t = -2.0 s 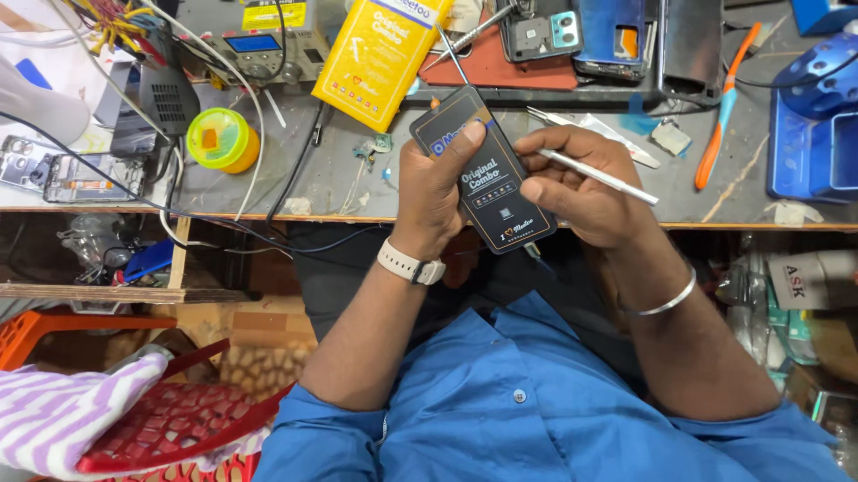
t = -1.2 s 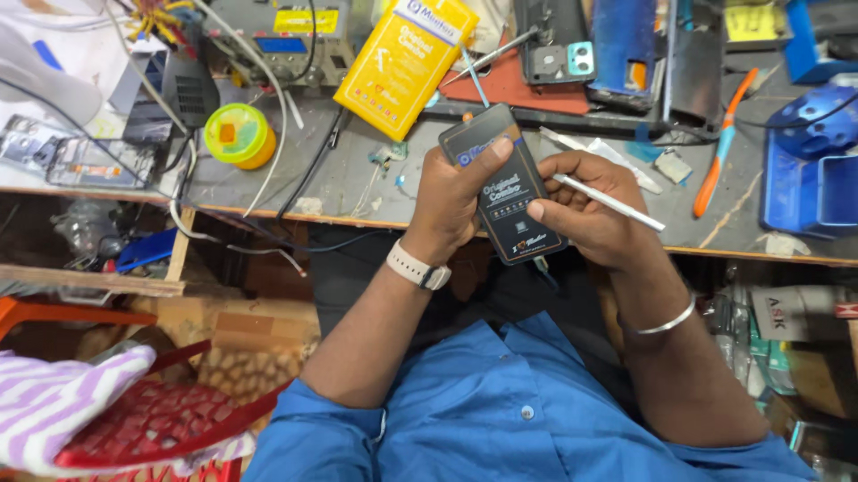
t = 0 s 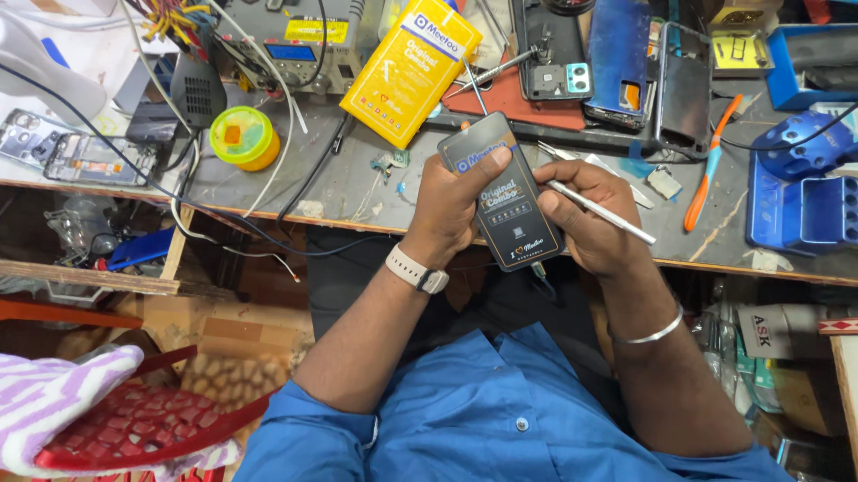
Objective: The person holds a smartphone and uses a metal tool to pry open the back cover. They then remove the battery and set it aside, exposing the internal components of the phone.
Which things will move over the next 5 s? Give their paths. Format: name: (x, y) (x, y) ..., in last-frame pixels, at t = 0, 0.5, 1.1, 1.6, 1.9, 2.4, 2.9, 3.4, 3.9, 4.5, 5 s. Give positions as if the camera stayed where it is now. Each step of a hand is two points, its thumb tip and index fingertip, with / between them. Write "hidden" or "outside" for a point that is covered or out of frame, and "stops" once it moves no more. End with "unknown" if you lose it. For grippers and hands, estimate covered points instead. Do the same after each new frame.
black smartphone with Meetoo screen film: (501, 191) (496, 191) (495, 189) (492, 180) (491, 180) (496, 176) (500, 174) (500, 174) (513, 164) (503, 178) (497, 181)
slim silver metal knife tool: (601, 212) (590, 207) (588, 199) (580, 208) (580, 208) (584, 207) (582, 207) (583, 203) (589, 201) (586, 205) (582, 204)
left hand: (501, 156)/(504, 142) (500, 156)/(505, 145) (503, 156)/(509, 143) (495, 143)/(498, 134) (489, 143)/(498, 135) (480, 155)/(493, 141) (493, 170)/(502, 159) (483, 154)/(501, 145) (502, 171)/(513, 157) (494, 159)/(508, 153) (490, 160)/(505, 152)
right hand: (550, 196)/(533, 177) (537, 192)/(526, 172) (547, 177)/(534, 157) (510, 202)/(509, 176) (513, 198)/(512, 177) (520, 193)/(517, 171) (522, 189)/(517, 172) (524, 187)/(519, 170) (532, 179)/(529, 161) (528, 191)/(524, 174) (524, 194)/(523, 177)

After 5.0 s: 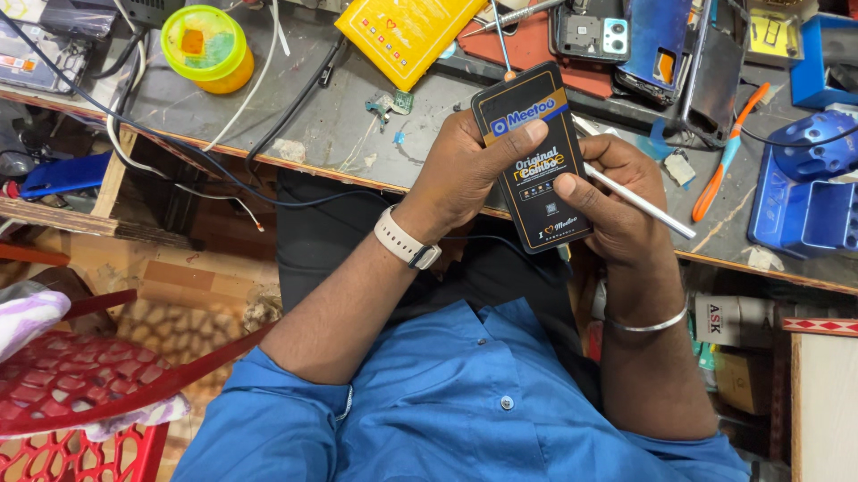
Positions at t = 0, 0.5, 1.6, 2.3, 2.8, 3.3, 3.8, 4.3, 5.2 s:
black smartphone with Meetoo screen film: (532, 158) (546, 153) (541, 168) (537, 169) (551, 163) (550, 159) (552, 157) (562, 158) (569, 157)
slim silver metal knife tool: (638, 201) (650, 201) (650, 208) (650, 210) (665, 204) (664, 202) (666, 200) (675, 201) (682, 203)
left hand: (535, 130)/(548, 121) (546, 134)/(561, 125) (546, 126)/(545, 104) (541, 129)/(538, 102) (552, 120)/(544, 86) (548, 115)/(549, 86) (552, 116)/(550, 85) (561, 116)/(556, 82) (554, 109)/(577, 98)
right hand: (564, 180)/(563, 156) (576, 174)/(572, 152) (572, 190)/(566, 169) (572, 191)/(566, 167) (583, 187)/(577, 162) (582, 183)/(576, 158) (585, 182)/(579, 157) (593, 184)/(585, 160) (601, 184)/(592, 161)

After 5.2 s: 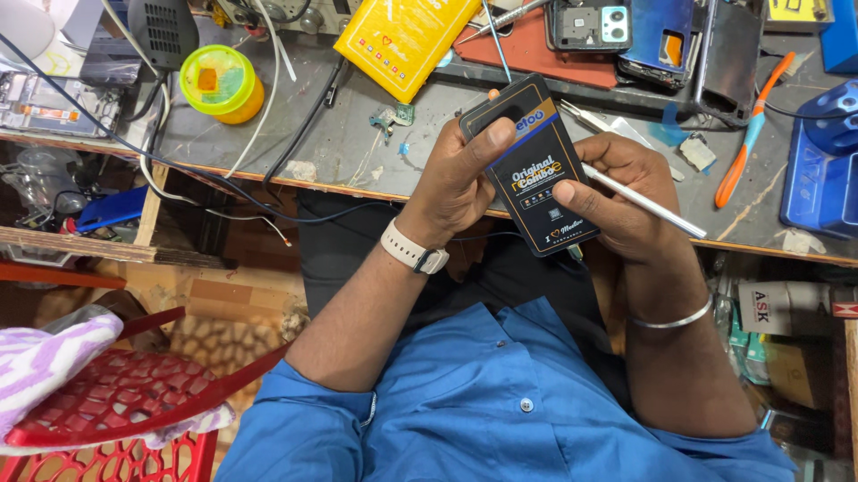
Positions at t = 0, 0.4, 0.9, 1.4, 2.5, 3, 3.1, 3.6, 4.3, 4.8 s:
black smartphone with Meetoo screen film: (531, 166) (525, 167) (521, 169) (533, 169) (606, 179) (607, 179) (606, 179) (605, 180) (594, 169) (585, 168)
slim silver metal knife tool: (643, 201) (638, 204) (633, 205) (663, 181) (715, 181) (715, 180) (714, 180) (714, 178) (729, 163) (717, 156)
left hand: (506, 126)/(533, 111) (528, 134)/(537, 119) (527, 135)/(528, 122) (540, 135)/(541, 116) (609, 146)/(603, 140) (611, 146)/(605, 140) (612, 146)/(605, 140) (613, 145)/(607, 137) (609, 133)/(606, 119) (607, 131)/(603, 120)
right hand: (565, 188)/(558, 165) (559, 191)/(553, 165) (567, 183)/(551, 163) (598, 166)/(597, 146) (662, 187)/(650, 162) (658, 188)/(649, 163) (656, 186)/(648, 163) (658, 184)/(648, 163) (670, 149)/(648, 121) (663, 141)/(652, 119)

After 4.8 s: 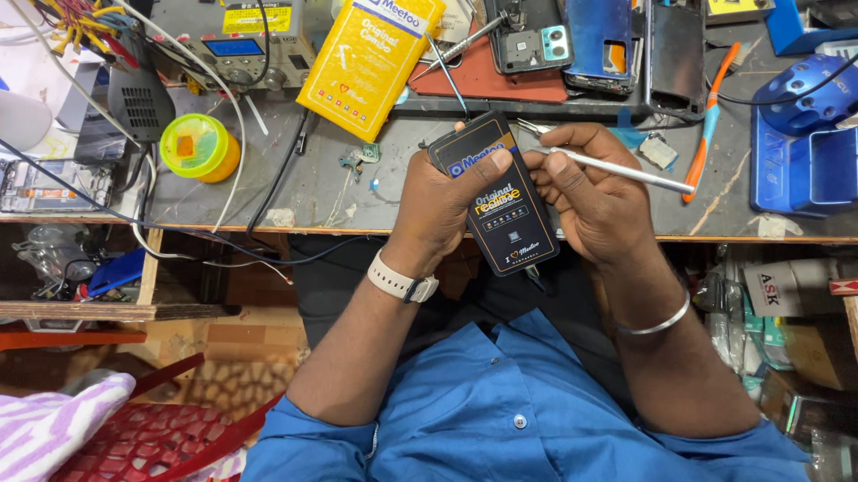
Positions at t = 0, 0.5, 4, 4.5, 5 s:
black smartphone with Meetoo screen film: (493, 194) (479, 191) hidden hidden (496, 255)
slim silver metal knife tool: (613, 169) (701, 139) hidden hidden (588, 250)
right hand: (561, 161)/(549, 140) (614, 118)/(609, 114) unknown

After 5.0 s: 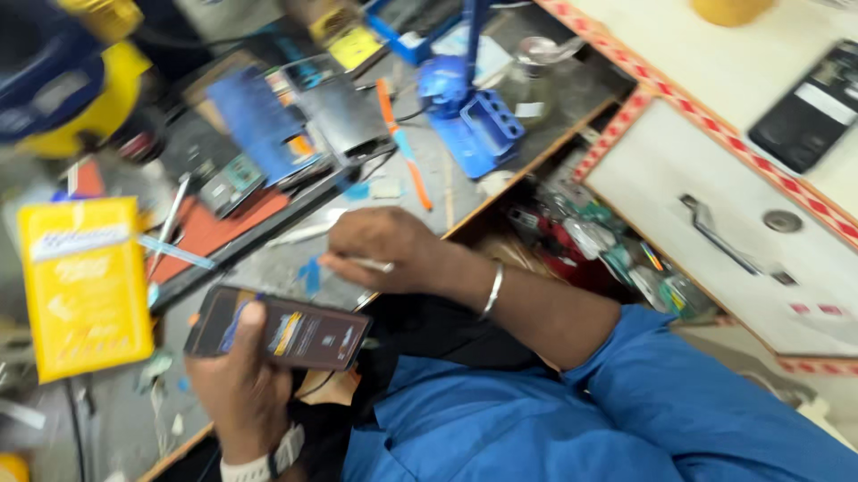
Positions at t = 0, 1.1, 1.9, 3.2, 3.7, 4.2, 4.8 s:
black smartphone with Meetoo screen film: (279, 329) (206, 395) (191, 400) (189, 398) (231, 367) (233, 343) (229, 360)
slim silver metal knife tool: (369, 264) outside hidden hidden outside outside outside
smartphone wrapped in rubber bands: hidden outside outside (438, 307) outside outside outside
left hand: (256, 309)/(243, 307) (187, 369)/(197, 359) (173, 380)/(177, 379) (166, 376)/(178, 356) (217, 340)/(217, 320) (218, 319)/(219, 299) (200, 343)/(216, 312)
right hand: (355, 268)/(367, 263) outside outside (437, 329)/(460, 287) outside outside outside

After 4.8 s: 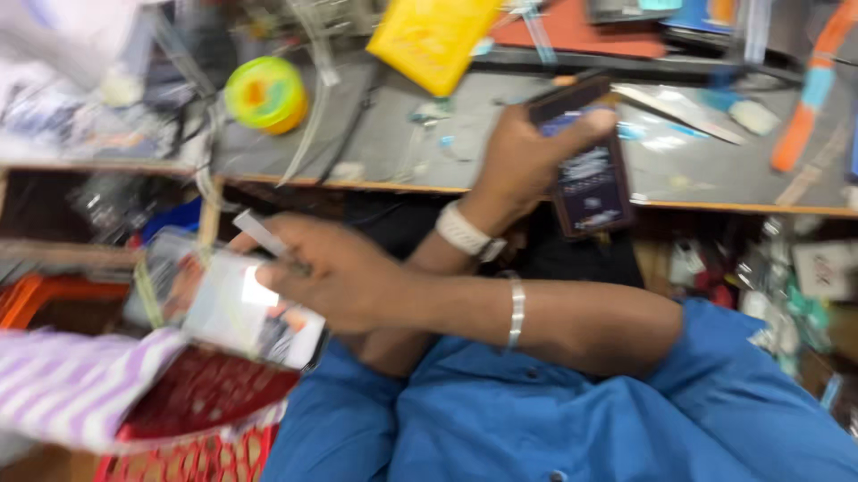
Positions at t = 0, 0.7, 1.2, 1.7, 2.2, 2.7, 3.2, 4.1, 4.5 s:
black smartphone with Meetoo screen film: (585, 158) (580, 162) (584, 164) (563, 165) (578, 158) (585, 138) (590, 105) (568, 92) (577, 114)
slim silver metal knife tool: (269, 241) (270, 263) (249, 271) (733, 164) (700, 133) stops
smartphone wrapped in rubber bands: (228, 301) (243, 316) (180, 332) hidden hidden hidden hidden hidden hidden
left hand: (601, 123)/(605, 109) (598, 133)/(596, 121) (599, 132)/(598, 120) (576, 130)/(577, 116) (590, 119)/(590, 106) (613, 76)/(609, 73) (505, 14)/(602, 58) (510, 72)/(599, 58) (522, 87)/(608, 83)
right hand: (259, 278)/(232, 256) (265, 295)/(238, 280) (243, 305)/(242, 279) (696, 146)/(699, 137) (625, 236)/(633, 164) (606, 217)/(590, 144) (617, 159)/(592, 112) (664, 120)/(629, 85) (633, 167)/(656, 92)

